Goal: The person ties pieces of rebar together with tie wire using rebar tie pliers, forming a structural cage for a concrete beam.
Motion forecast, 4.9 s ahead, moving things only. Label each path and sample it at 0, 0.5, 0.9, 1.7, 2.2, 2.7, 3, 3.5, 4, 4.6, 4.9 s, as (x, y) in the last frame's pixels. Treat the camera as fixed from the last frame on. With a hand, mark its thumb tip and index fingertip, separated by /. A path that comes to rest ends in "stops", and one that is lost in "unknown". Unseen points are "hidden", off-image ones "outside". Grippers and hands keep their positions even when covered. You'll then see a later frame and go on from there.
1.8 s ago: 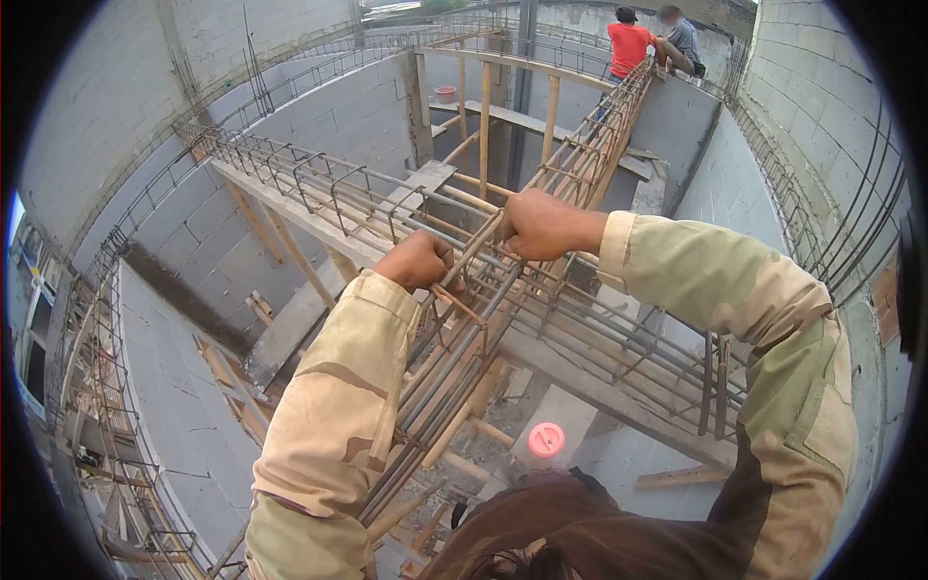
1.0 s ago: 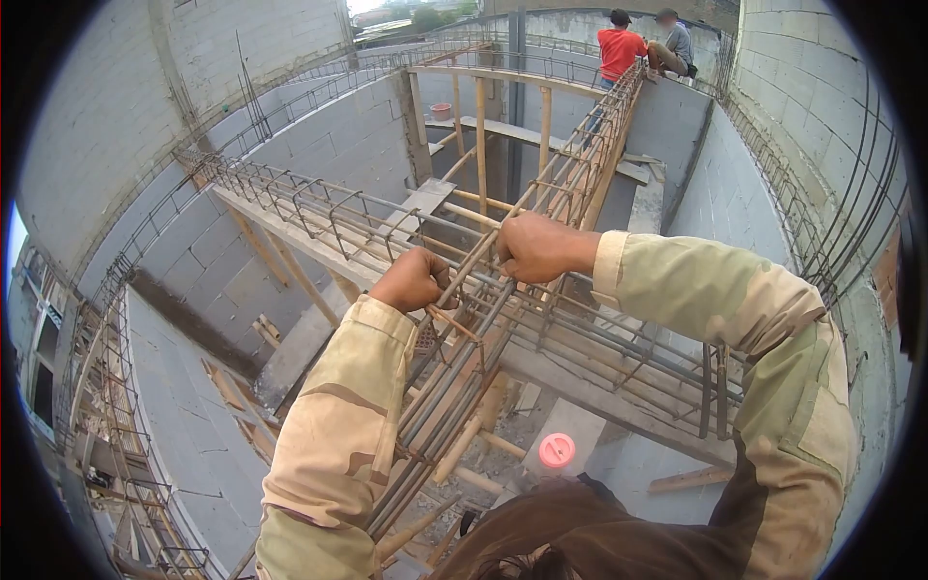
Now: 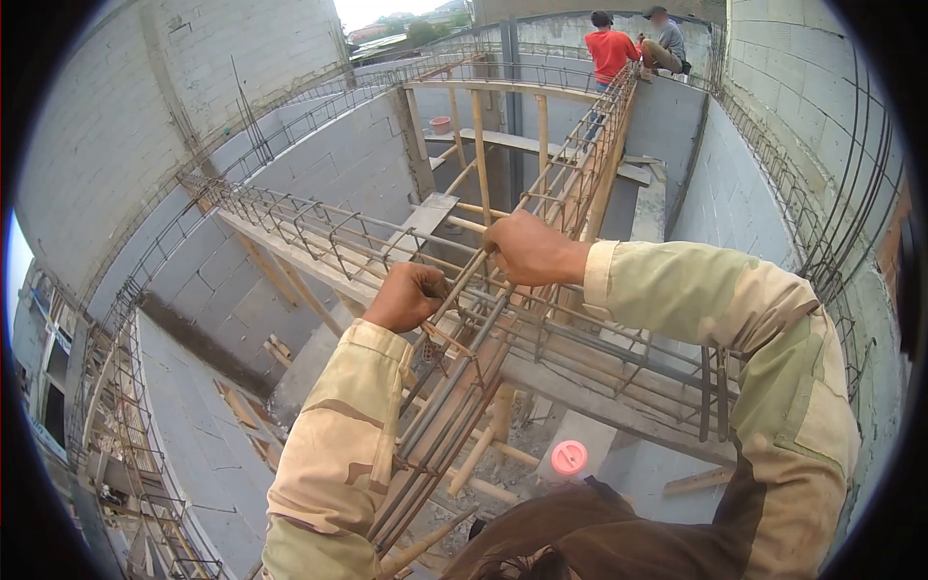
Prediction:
thin tie wire: (465, 284) (454, 273) (449, 272) (453, 279) (459, 278) (454, 286) (452, 282) (454, 278) (471, 270) (461, 262) (457, 253)
left hand: (442, 302)/(442, 300) (443, 294)/(443, 286) (438, 295)/(443, 286) (449, 280)/(445, 272) (445, 283)/(445, 274) (431, 306)/(441, 295) (419, 311)/(444, 301) (430, 305)/(448, 297) (457, 298)/(456, 292) (458, 297)/(457, 281) (446, 277)/(445, 259)
right hand: (502, 261)/(499, 255) (470, 265)/(466, 260) (464, 258)/(459, 256) (462, 296)/(460, 294) (464, 296)/(466, 289) (469, 262)/(461, 261) (471, 264)/(460, 262) (476, 261)/(471, 261) (477, 261)/(478, 261) (470, 262)/(470, 251) (476, 264)/(469, 261)

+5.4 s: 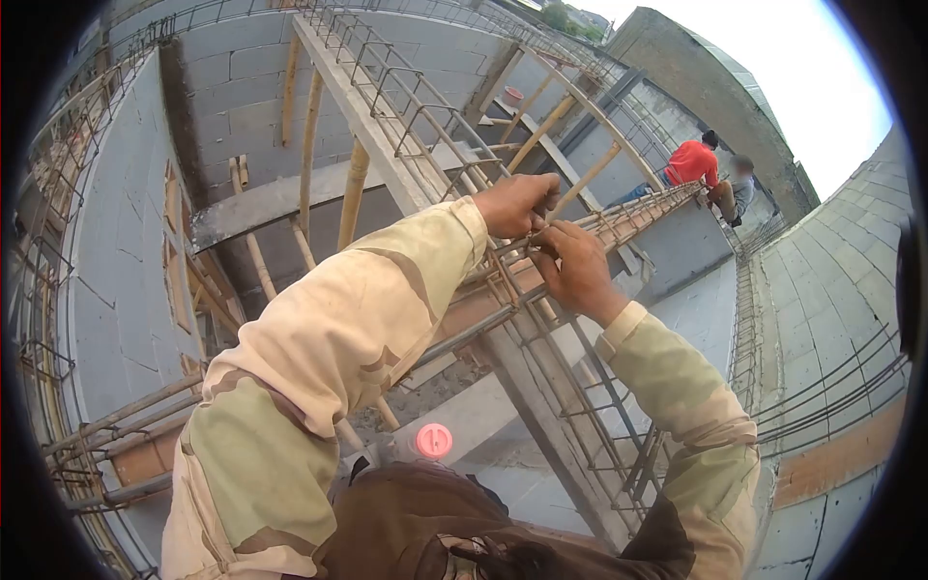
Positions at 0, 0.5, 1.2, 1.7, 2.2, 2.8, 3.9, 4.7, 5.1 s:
dark metal rebar tie pliers: (644, 460) (644, 460) (644, 460) (644, 460) (644, 460) (656, 436) (699, 381) (607, 217) (586, 208)
thin tie wire: (538, 232) (539, 215) (551, 230) (534, 237) (558, 234) (558, 234) (558, 234) (558, 234) (532, 237)
left hand: (536, 220)/(547, 203) (537, 195)/(520, 169) (495, 154)/(473, 153) (482, 147)/(465, 142) (486, 153)/(459, 143) (476, 161)/(439, 144) (481, 152)/(454, 135) (469, 152)/(441, 134) (469, 153)/(441, 133)
right hand: (542, 255)/(540, 242) (538, 254)/(533, 246) (543, 225)/(552, 227) (527, 238)/(533, 235) (623, 346)/(656, 329) (639, 464)/(668, 415) (699, 394)/(688, 348) (643, 204)/(603, 186) (602, 194)/(575, 188)

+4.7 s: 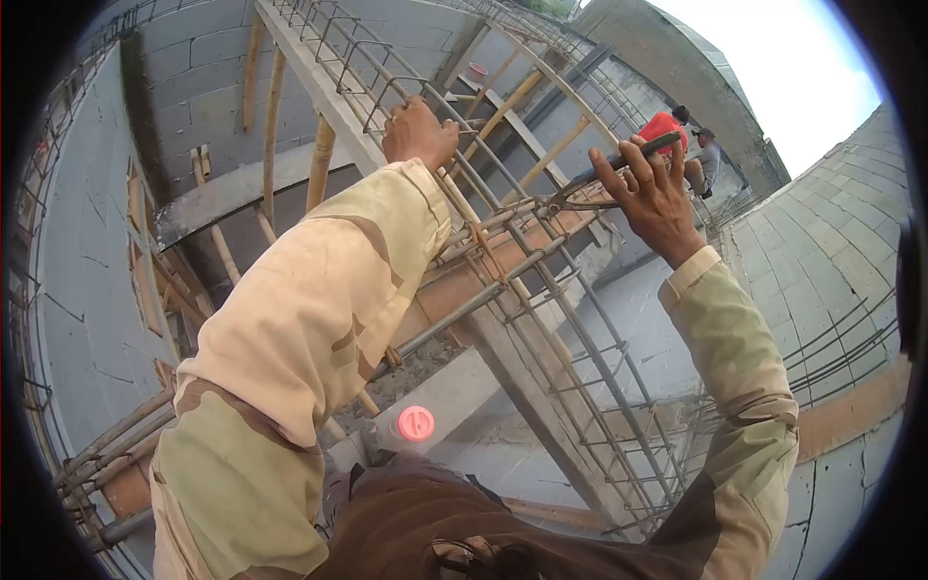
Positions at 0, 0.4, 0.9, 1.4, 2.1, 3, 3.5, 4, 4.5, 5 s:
dark metal rebar tie pliers: (597, 188) (575, 179) (570, 171) (567, 189) (571, 199) (571, 202) (561, 189) (558, 196) (566, 242) (604, 244)
thin tie wire: (538, 207) (513, 210) (518, 211) (521, 214) (529, 212) (525, 211) (530, 213) (525, 211) (528, 218) (571, 194)
right hand: (630, 176)/(592, 157) (588, 165)/(562, 158) (587, 147)/(573, 142) (585, 173)/(597, 170) (620, 203)/(606, 179) (590, 188)/(629, 211) (606, 185)/(593, 154) (595, 185)/(590, 167) (580, 263)/(598, 272) (608, 265)/(609, 270)

